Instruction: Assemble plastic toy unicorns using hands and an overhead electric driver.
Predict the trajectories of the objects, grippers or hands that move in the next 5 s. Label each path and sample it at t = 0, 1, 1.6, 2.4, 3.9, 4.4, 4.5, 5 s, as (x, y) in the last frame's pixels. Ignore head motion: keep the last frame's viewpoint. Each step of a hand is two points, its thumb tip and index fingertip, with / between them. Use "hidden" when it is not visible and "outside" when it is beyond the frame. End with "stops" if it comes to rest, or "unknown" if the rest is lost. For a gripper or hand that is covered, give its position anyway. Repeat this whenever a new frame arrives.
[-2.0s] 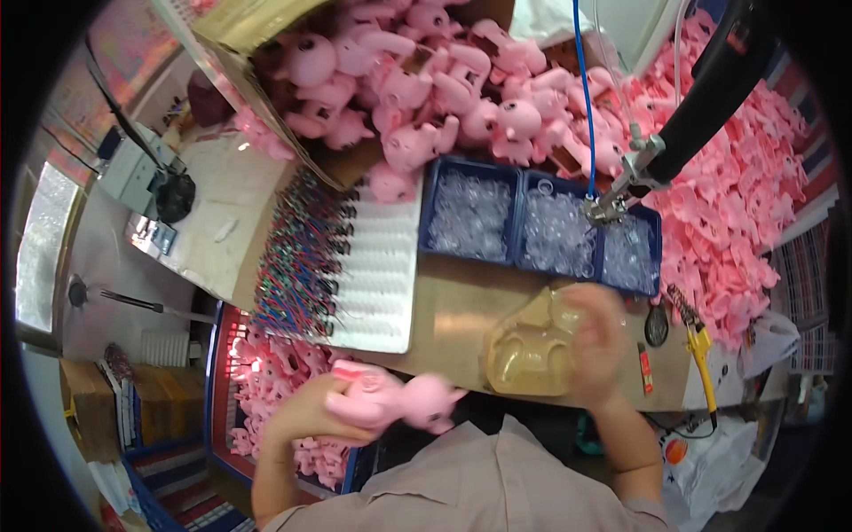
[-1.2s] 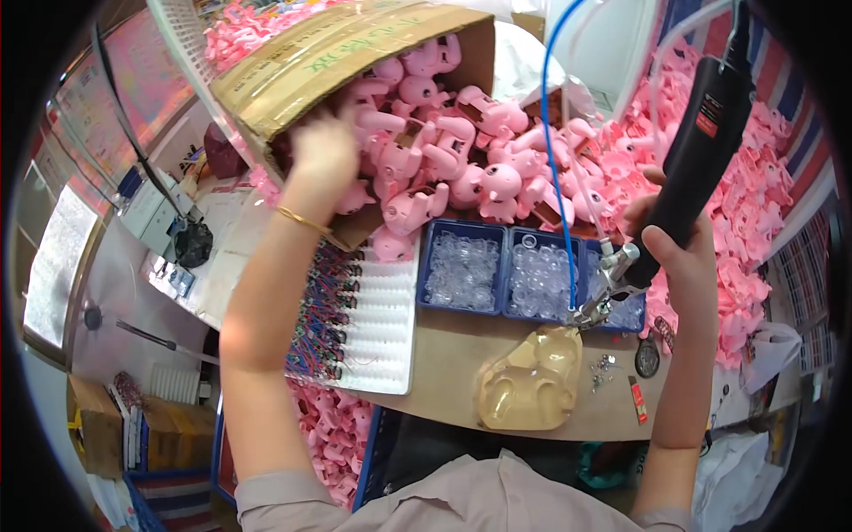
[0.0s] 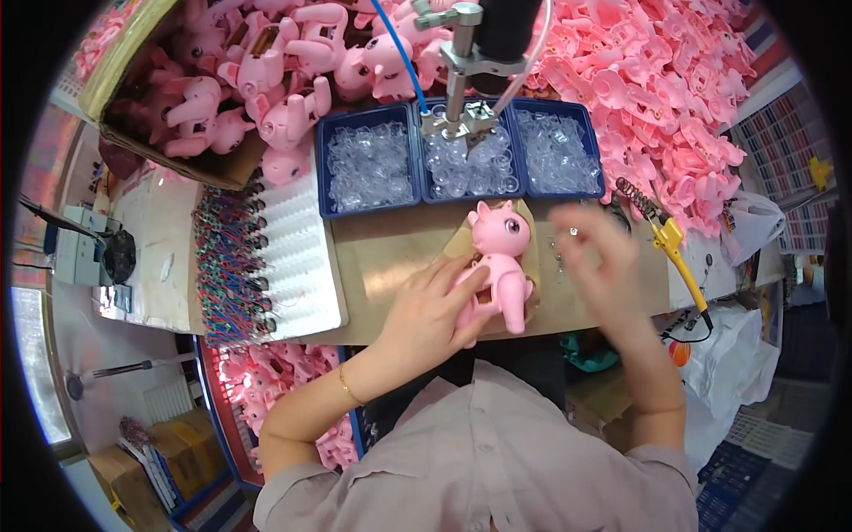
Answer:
black electric screwdriver: (503, 29) (600, 103) (589, 97) (622, 152) (639, 107) (604, 117) (634, 96) (574, 108)
pink toy unicorn: (495, 273) (504, 260) (506, 259) (506, 267) (481, 277) stops
left hand: (489, 319)/(483, 272) (513, 273)/(507, 235) (506, 272)/(506, 234) (494, 269)/(503, 236) (394, 163)/(395, 160) (396, 150)/(390, 148) (392, 147)/(389, 146) (385, 153)/(378, 154)
right hand: (566, 237)/(561, 210) (580, 6)/(585, 1) (568, 20)/(575, 10) (632, 105)/(636, 77) (667, 33)/(603, 7) (585, 68)/(551, 45) (635, 19)/(594, 9) (500, 21)/(461, 11)

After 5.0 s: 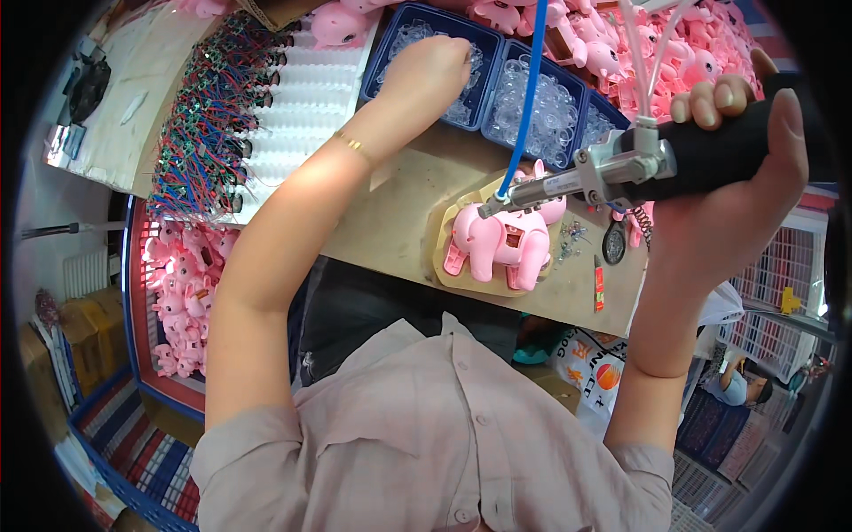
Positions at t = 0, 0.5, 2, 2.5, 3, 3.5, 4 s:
black electric screwdriver: (712, 149) (691, 132) (672, 70) stops
pink toy unicorn: (509, 235) (509, 235) (509, 235) (511, 227) (514, 227) (516, 222) (524, 226)
small clear plastic piece: hidden hidden (538, 255) (500, 229) (500, 232) hidden hidden
left hand: (456, 66)/(445, 63) (419, 272)/(420, 259) (514, 267)/(518, 256) (477, 254)/(491, 197) (482, 251)/(504, 212) (482, 266)/(505, 226) (492, 259)/(515, 216)
right hand: (775, 103)/(738, 56) (773, 115)/(733, 80) (562, 258)/(571, 226) (507, 238)/(510, 226) (513, 243)/(513, 229) (513, 260)/(520, 239) (579, 158)/(579, 149)

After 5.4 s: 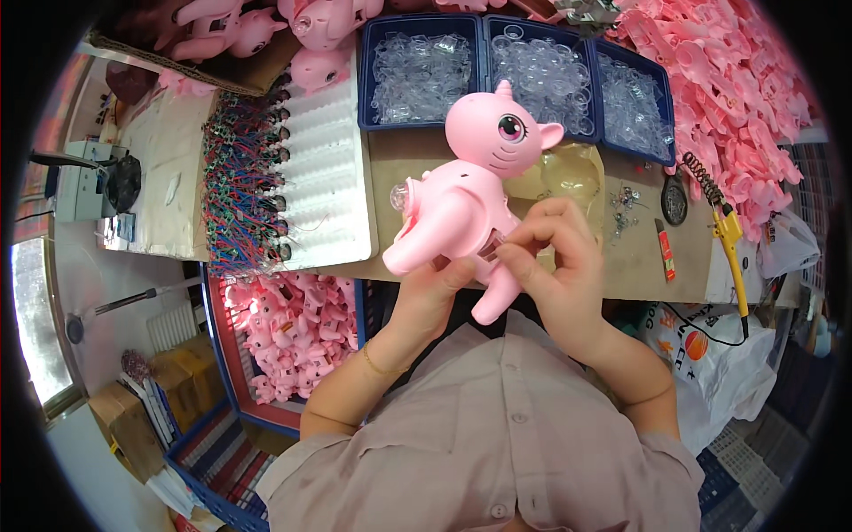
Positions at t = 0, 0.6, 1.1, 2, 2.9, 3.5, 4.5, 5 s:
black electric screwdriver: outside outside outside hidden hidden hidden (751, 67) (769, 83)
pink toy unicorn: (466, 199) (486, 240) (478, 293) hidden hidden hidden hidden hidden
pink toy unicorn: hidden hidden hidden outside hidden (571, 239) (577, 209) (576, 208)
left hand: (466, 257)/(470, 212) (501, 308)/(480, 237) (489, 319)/(469, 273) outside unknown
right hand: (502, 256)/(514, 236) (517, 268)/(501, 223) (579, 206)/(524, 209) unknown

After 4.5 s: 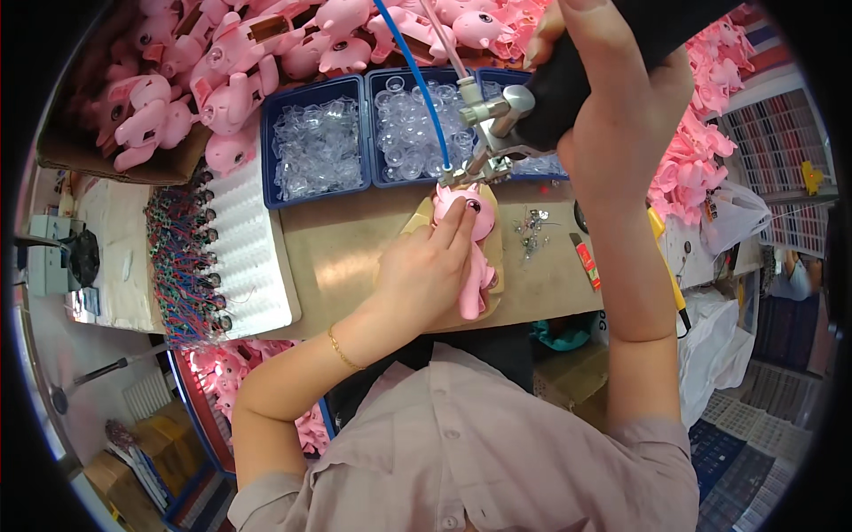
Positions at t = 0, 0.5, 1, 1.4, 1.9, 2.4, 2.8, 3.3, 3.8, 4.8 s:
black electric screwdriver: (586, 66) (625, 69) (638, 137) (682, 121) (672, 200) (767, 118) (626, 89) (676, 42) (573, 82) (612, 150)
pink toy unicorn: (463, 253) (461, 252) (463, 255) (463, 261) (467, 267) (434, 276) (434, 276) (434, 276) (440, 271) (448, 268)
left hand: (457, 259)/(465, 216) (456, 260)/(468, 217) (453, 255)/(460, 220) (452, 248)/(464, 212) (452, 246)/(469, 210) (388, 164)/(391, 153) (340, 139)/(345, 134) (332, 130)/(335, 126) (413, 357)/(412, 350) (423, 367)/(418, 367)

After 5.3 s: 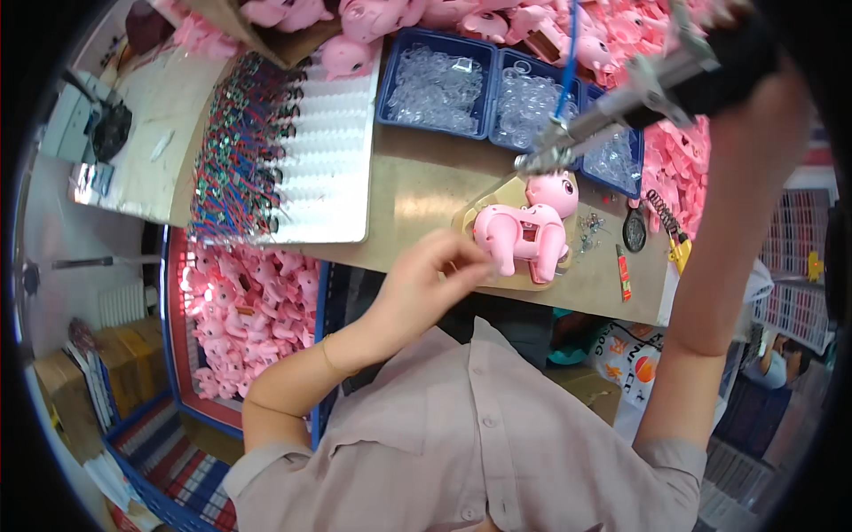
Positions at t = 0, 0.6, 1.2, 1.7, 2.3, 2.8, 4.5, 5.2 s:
black electric screwdriver: (726, 66) (649, 54) (573, 54) (573, 54) (573, 54) (573, 54) (699, 73) (708, 89)
pink toy unicorn: (527, 226) (527, 226) (535, 219) (542, 220) (491, 208) (458, 208) hidden hidden
pink toy unicorn: outside outside outside outside outside outside outside (304, 66)
small clear plastic piece: (490, 262) (535, 235) (523, 227) hidden hidden hidden hidden hidden
small clear plastic piece: hidden hidden hidden (601, 161) (588, 210) (484, 233) hidden hidden
left hand: (485, 277)/(479, 258) (526, 255)/(525, 226) (503, 253)/(516, 220) (512, 258)/(527, 215) (465, 225)/(490, 211) (464, 251)/(465, 223) (345, 161)/(334, 124) (323, 101)/(335, 64)

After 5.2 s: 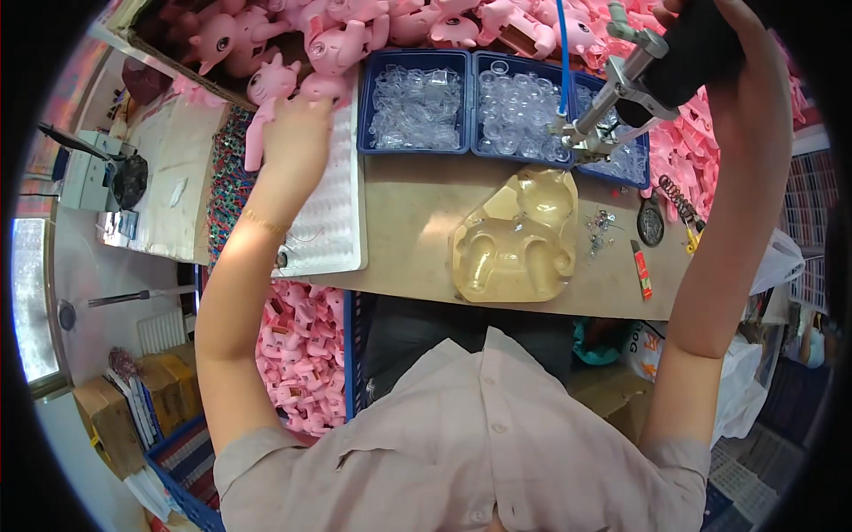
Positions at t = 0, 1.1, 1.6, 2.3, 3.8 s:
black electric screwdriver: (692, 56) (676, 90) (659, 89) (718, 155) (707, 110)
pink toy unicorn: (290, 109) (589, 214) (583, 218) (576, 233) (512, 250)
left hand: (318, 135)/(323, 99) (553, 238)/(552, 202) (548, 240)/(553, 203) (532, 237)/(540, 210) (437, 115)/(438, 108)

